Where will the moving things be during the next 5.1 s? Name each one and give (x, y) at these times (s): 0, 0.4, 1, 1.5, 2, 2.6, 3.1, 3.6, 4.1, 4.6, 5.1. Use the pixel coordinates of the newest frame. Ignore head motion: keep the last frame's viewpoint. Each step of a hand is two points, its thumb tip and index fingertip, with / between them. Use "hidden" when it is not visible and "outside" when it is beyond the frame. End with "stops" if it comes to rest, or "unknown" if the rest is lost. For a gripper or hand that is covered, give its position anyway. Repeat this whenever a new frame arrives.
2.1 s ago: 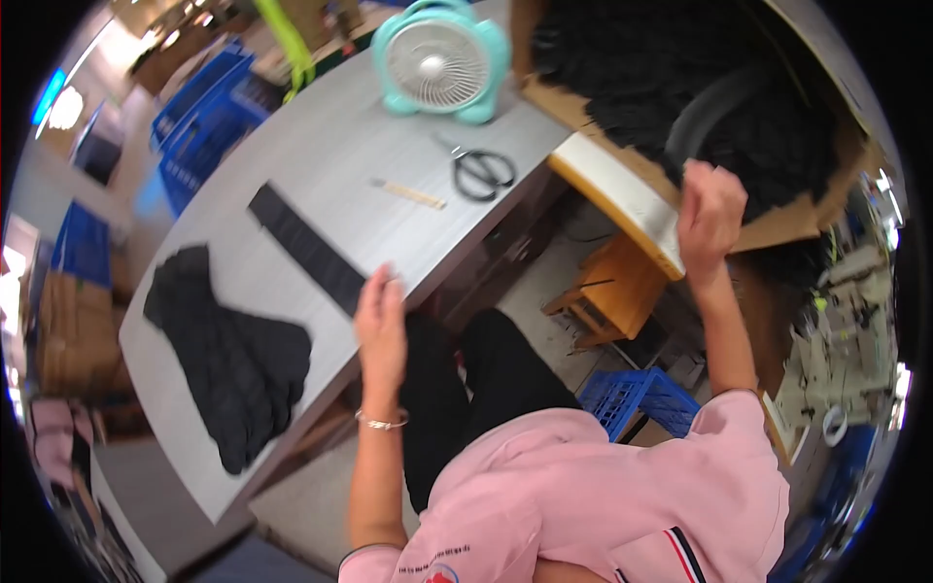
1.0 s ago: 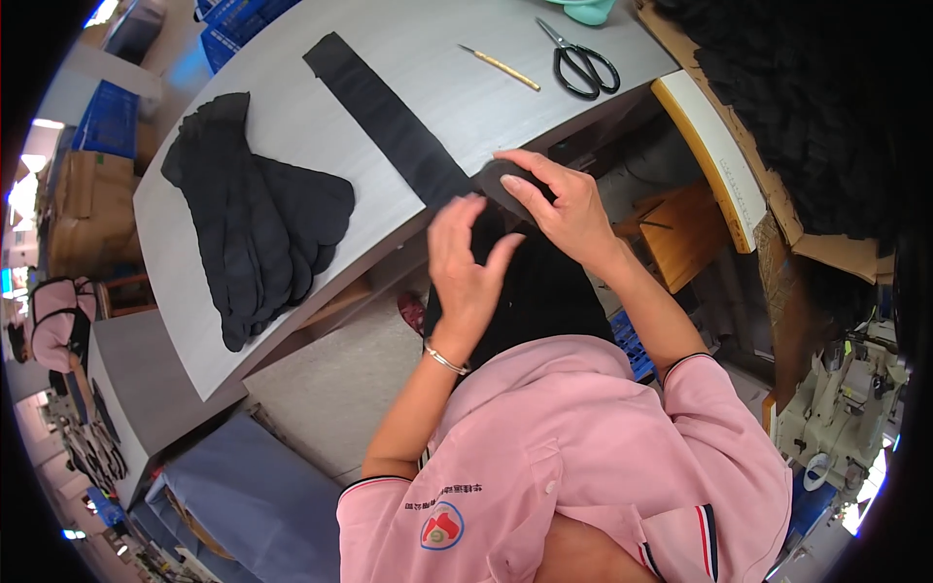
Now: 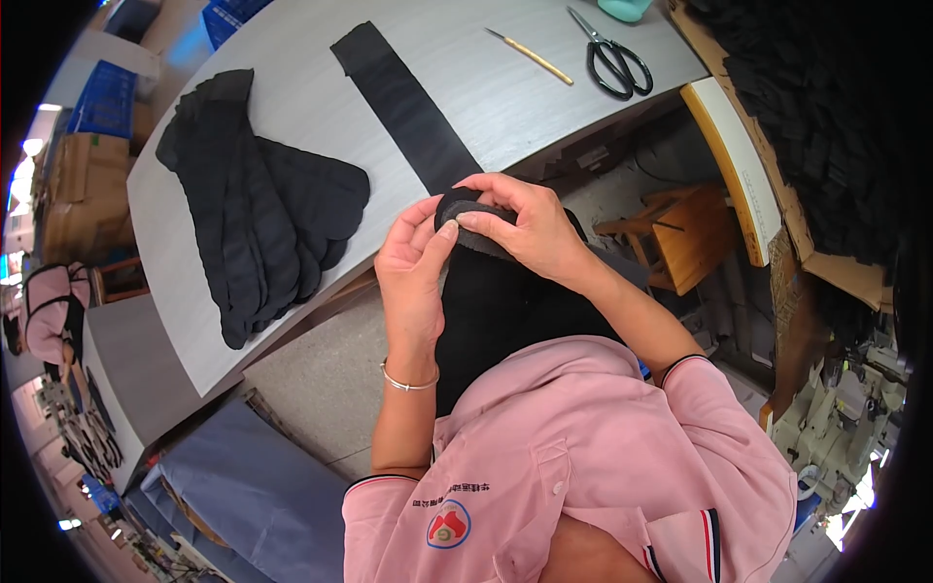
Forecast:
gray foam strip: (539, 251) (578, 251) (507, 243) (588, 247) (593, 256) (594, 264) (586, 242) (584, 248) (599, 282) (600, 281) (524, 247)
black fabric sleeve: (411, 117) (403, 111) (409, 124) (418, 136) (418, 133) (415, 134) (418, 134) (421, 141) (425, 145) stops
left hand: (448, 224)/(440, 198) (452, 231)/(447, 208) (429, 227)/(436, 211) (449, 235)/(457, 226) (463, 234)/(466, 231) (455, 231)/(460, 231) (453, 231)/(456, 236) (462, 232)/(464, 236) (477, 232)/(470, 232) (500, 237)/(490, 236) (493, 235)/(492, 235)
right hand: (468, 219)/(464, 189) (466, 224)/(472, 197) (468, 228)/(470, 209) (470, 243)/(494, 199) (477, 246)/(487, 231) (477, 246)/(490, 239) (476, 244)/(488, 236) (480, 243)/(491, 237) (493, 231)/(497, 217) (510, 227)/(516, 218) (511, 229)/(512, 214)

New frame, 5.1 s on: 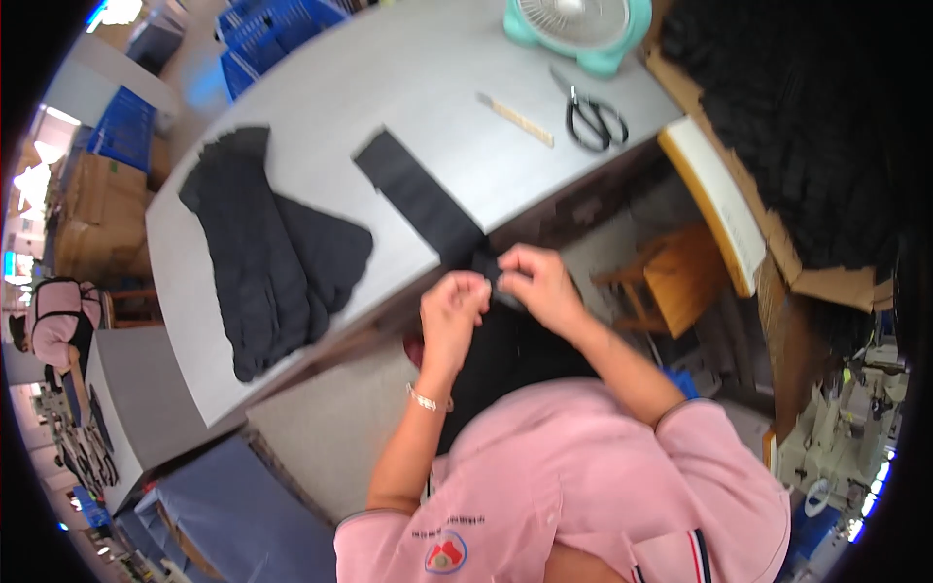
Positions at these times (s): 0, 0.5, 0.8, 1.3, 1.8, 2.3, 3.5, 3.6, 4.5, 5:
gray foam strip: (513, 297) (552, 317) (554, 331) (526, 300) (523, 308) (525, 311) (535, 301) (533, 300) (520, 287) hidden
left hand: (484, 287)/(484, 287) (494, 276)/(492, 281) (473, 260)/(497, 254) (495, 258)/(515, 251) (520, 264)/(526, 268) (511, 266)/(521, 280) (503, 265)/(524, 267) (508, 264)/(526, 268) (513, 266)/(527, 264) (515, 261)/(527, 259)
right hand: (501, 281)/(502, 268) (509, 260)/(507, 250) (502, 270)/(500, 261) (516, 276)/(522, 266) (514, 269)/(517, 253) (517, 275)/(520, 263) (541, 332)/(516, 294) (544, 328)/(516, 289) (514, 301)/(513, 280) (522, 300)/(514, 273)

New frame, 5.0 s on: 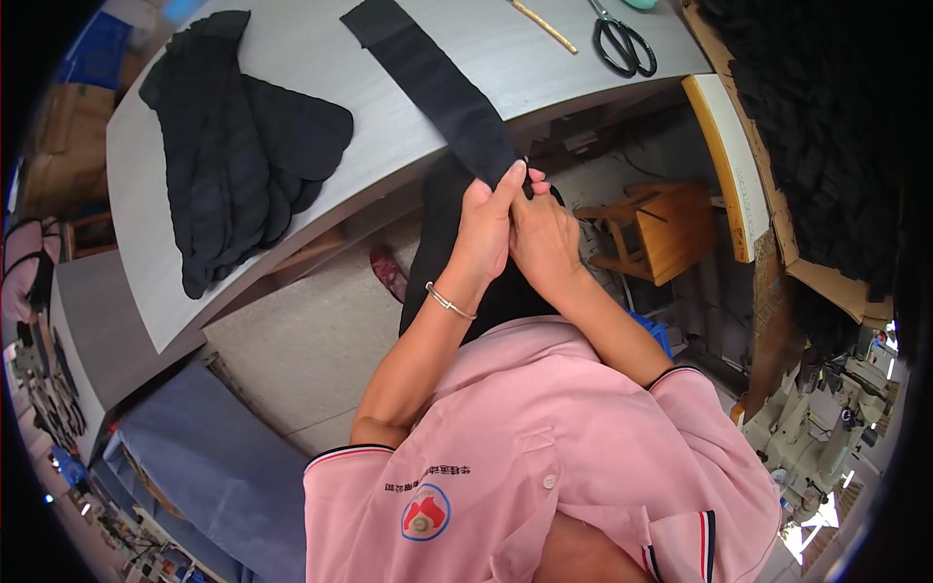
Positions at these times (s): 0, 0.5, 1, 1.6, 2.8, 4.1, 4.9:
gray foam strip: hidden hidden hidden (536, 169) (595, 245) (518, 198) (514, 194)
black fabric sleeve: (437, 90) (444, 75) (442, 78) (437, 87) (427, 114) (433, 120) (433, 100)
left hand: (519, 166)/(531, 168) (517, 149)/(533, 160) (511, 146)/(530, 149) (504, 146)/(528, 151) (476, 143)/(501, 143) (471, 145)/(502, 146) (483, 141)/(507, 152)
right hand: (515, 215)/(510, 183) (522, 204)/(511, 162) (526, 200)/(518, 169) (532, 191)/(514, 153) (522, 206)/(517, 191) (526, 224)/(510, 192) (528, 219)/(506, 178)

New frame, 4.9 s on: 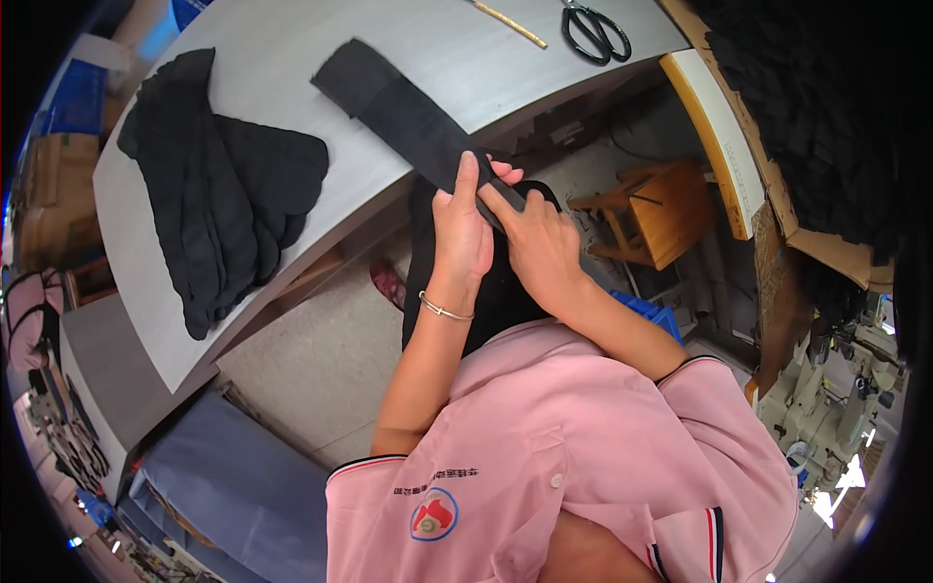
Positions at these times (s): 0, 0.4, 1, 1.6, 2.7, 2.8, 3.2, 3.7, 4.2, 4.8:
gray foam strip: (499, 201) (513, 215) (510, 208) (510, 216) (507, 231) (506, 229) (507, 268) (507, 292) (516, 254) (508, 272)
black fabric sleeve: (405, 117) (421, 146) (426, 128) (435, 140) (439, 108) (437, 107) (443, 126) (447, 141) (456, 128) (445, 135)
left hand: (459, 153)/(487, 160) (447, 156)/(482, 155) (469, 153)/(495, 159) (464, 152)/(485, 153) (487, 156)/(504, 157) (483, 148)/(501, 151) (490, 186)/(507, 190) (496, 215)/(512, 219) (419, 175)/(500, 161) (489, 194)/(510, 197)
right hand: (516, 224)/(489, 186) (531, 234)/(492, 193) (533, 242)/(499, 201) (528, 248)/(498, 198) (391, 39)/(401, 55) (385, 36)/(395, 52) (395, 48)/(407, 58) (393, 43)/(416, 58) (397, 38)/(413, 56) (386, 45)/(408, 54)

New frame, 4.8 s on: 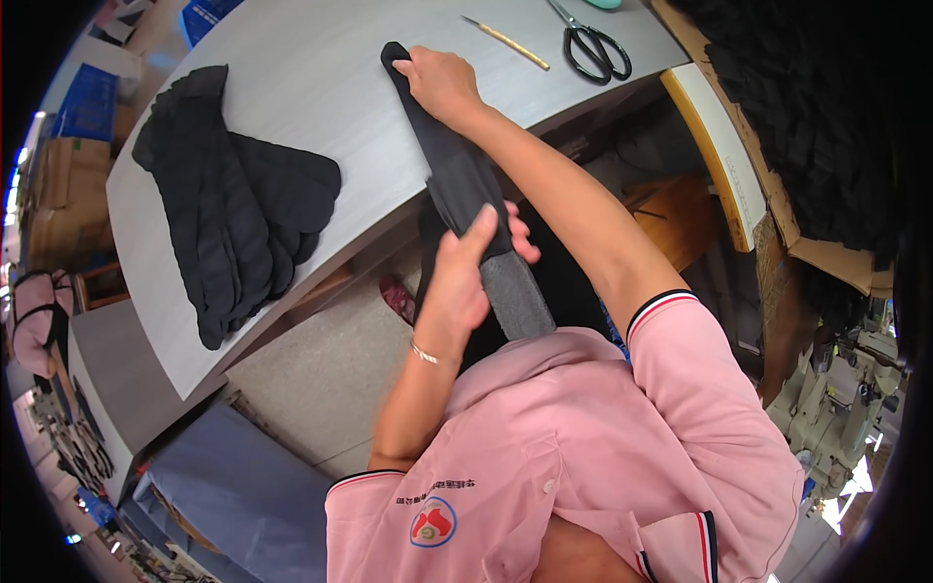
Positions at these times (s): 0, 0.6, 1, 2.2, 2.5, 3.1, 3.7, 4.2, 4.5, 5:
black fabric sleeve: (452, 156) (455, 171) (457, 171) (455, 155) (452, 159) (447, 157) (448, 150) (410, 106) (435, 96) (412, 124)
left hand: (494, 214)/(514, 217) (495, 225)/(516, 222) (482, 228)/(520, 228) (468, 219)/(492, 214) (483, 245)/(494, 232) (454, 269)/(437, 265) (452, 271)/(435, 264) (450, 207)/(444, 203) (455, 204)/(459, 200) (470, 211)/(469, 211)
right hand: (395, 66)/(416, 75) (390, 64)/(413, 69) (389, 52)/(407, 57) (409, 21)/(425, 28) (412, 23)/(424, 29) (419, 23)/(433, 28) (417, 24)/(436, 30) (457, 180)/(464, 173) (481, 198)/(479, 194) (492, 216)/(501, 210)

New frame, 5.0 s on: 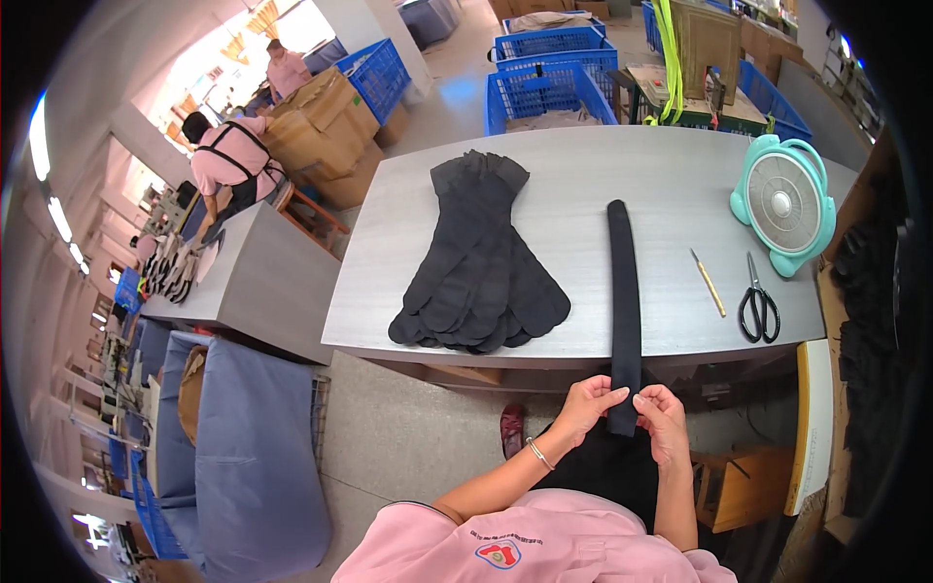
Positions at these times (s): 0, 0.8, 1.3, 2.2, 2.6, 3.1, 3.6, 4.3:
black fabric sleeve: (625, 309) (623, 336) (629, 332) (626, 317) (614, 317) (633, 367) (663, 415) (671, 458)
left hand: (624, 389)/(623, 389) (629, 407)/(630, 399) (628, 416)/(629, 406) (646, 390)/(627, 353) (649, 337)/(640, 298) (636, 269)/(620, 239) (657, 350)/(657, 332) (644, 430)/(644, 412)
right hand: (636, 400)/(643, 399) (634, 421)/(642, 413) (629, 427)/(641, 421) (639, 391)/(631, 411) (631, 400)/(632, 418) (657, 461)/(656, 475) (676, 476)/(683, 473) (666, 414)/(664, 418)

